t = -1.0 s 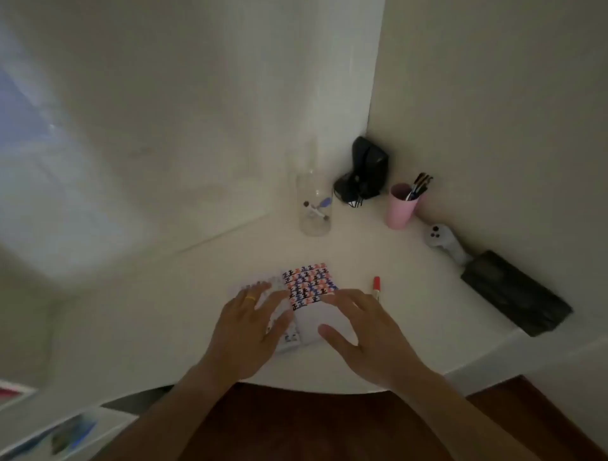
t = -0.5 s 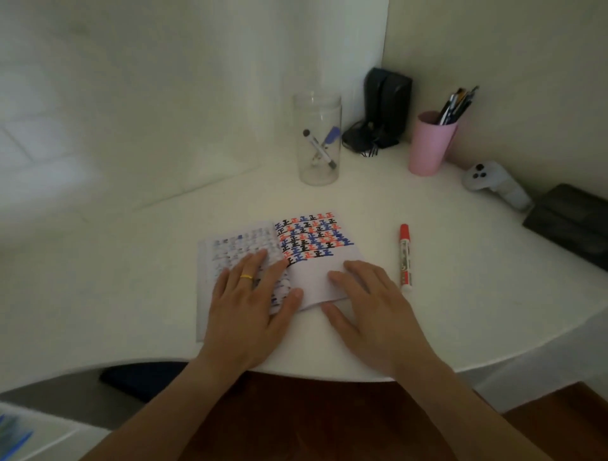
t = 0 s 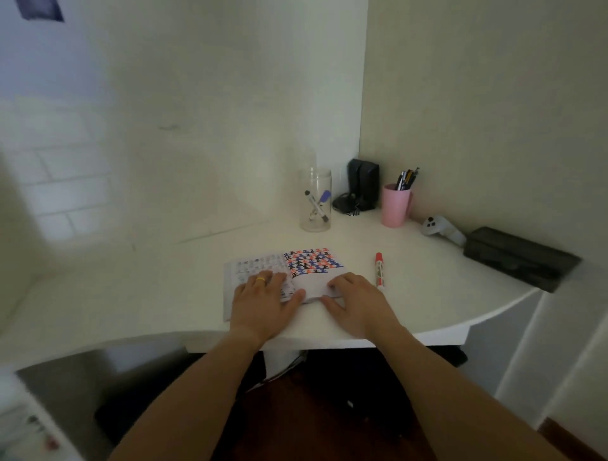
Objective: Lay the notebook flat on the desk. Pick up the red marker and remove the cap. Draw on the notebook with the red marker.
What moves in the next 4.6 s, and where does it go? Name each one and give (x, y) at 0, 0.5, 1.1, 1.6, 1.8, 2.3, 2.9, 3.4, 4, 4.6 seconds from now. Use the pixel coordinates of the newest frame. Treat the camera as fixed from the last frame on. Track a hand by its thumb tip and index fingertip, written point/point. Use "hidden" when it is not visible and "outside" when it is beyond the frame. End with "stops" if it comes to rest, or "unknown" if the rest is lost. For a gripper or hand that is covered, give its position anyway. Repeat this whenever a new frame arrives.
red whiteboard marker: (380, 271) (380, 271) (380, 271) (328, 239) (312, 232) (327, 236) (331, 229) (361, 232) (363, 250) (362, 253)
red marker cap: (379, 258) (379, 258) (379, 258) (313, 232) (292, 227) (306, 248) (317, 243) (301, 247) (304, 263) (304, 263)
left hand: (301, 292)/(283, 281) (303, 293)/(282, 278) (300, 293)/(296, 281) (302, 268)/(298, 275) (297, 238)/(285, 221) (311, 241)/(311, 237) (309, 234)/(306, 249) (302, 240)/(301, 242) (306, 258)/(307, 255) (306, 258)/(307, 255)
right hand: (324, 297)/(331, 287) (327, 295)/(332, 287) (348, 269)/(355, 256) (335, 245)/(329, 236) (318, 234)/(318, 227) (318, 226)/(313, 238) (317, 225)/(309, 234) (344, 227)/(342, 226) (339, 255)/(338, 255) (338, 258)/(337, 259)

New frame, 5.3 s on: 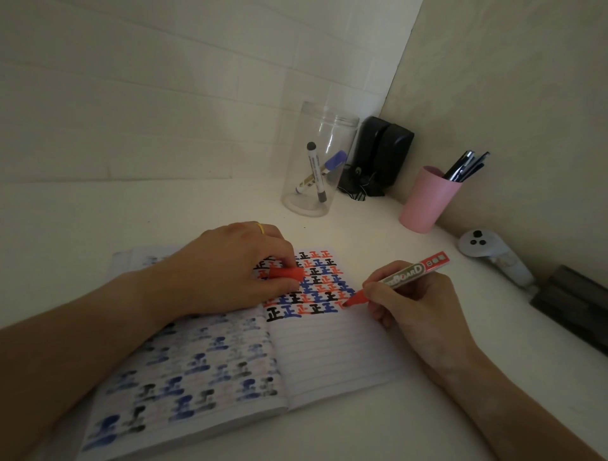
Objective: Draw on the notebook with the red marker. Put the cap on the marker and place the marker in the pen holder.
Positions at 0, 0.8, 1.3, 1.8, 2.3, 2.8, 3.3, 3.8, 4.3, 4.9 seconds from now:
red whiteboard marker: (397, 278) (400, 278) (390, 205) (377, 220) (352, 230) (336, 239) (307, 247) (325, 249) (359, 48) (305, 153)
red marker cap: (287, 274) (287, 273) (287, 272) (285, 229) (284, 238) (289, 234) (286, 210) (328, 215) (385, 48) (324, 149)
left hand: (305, 282)/(300, 267) (304, 283)/(300, 267) (305, 278)/(298, 265) (292, 229)/(285, 234) (297, 243)/(290, 234) (290, 213)/(278, 254) (299, 196)/(292, 227) (270, 218)/(262, 216) (266, 211)/(255, 213) (268, 212)/(257, 214)
right hand: (367, 287)/(365, 290) (370, 290)/(368, 293) (360, 209)/(355, 209) (364, 218)/(353, 209) (334, 232)/(324, 226) (325, 247)/(322, 233) (308, 256)/(308, 239) (323, 243)/(329, 200) (371, 66)/(403, 39) (341, 101)/(341, 105)

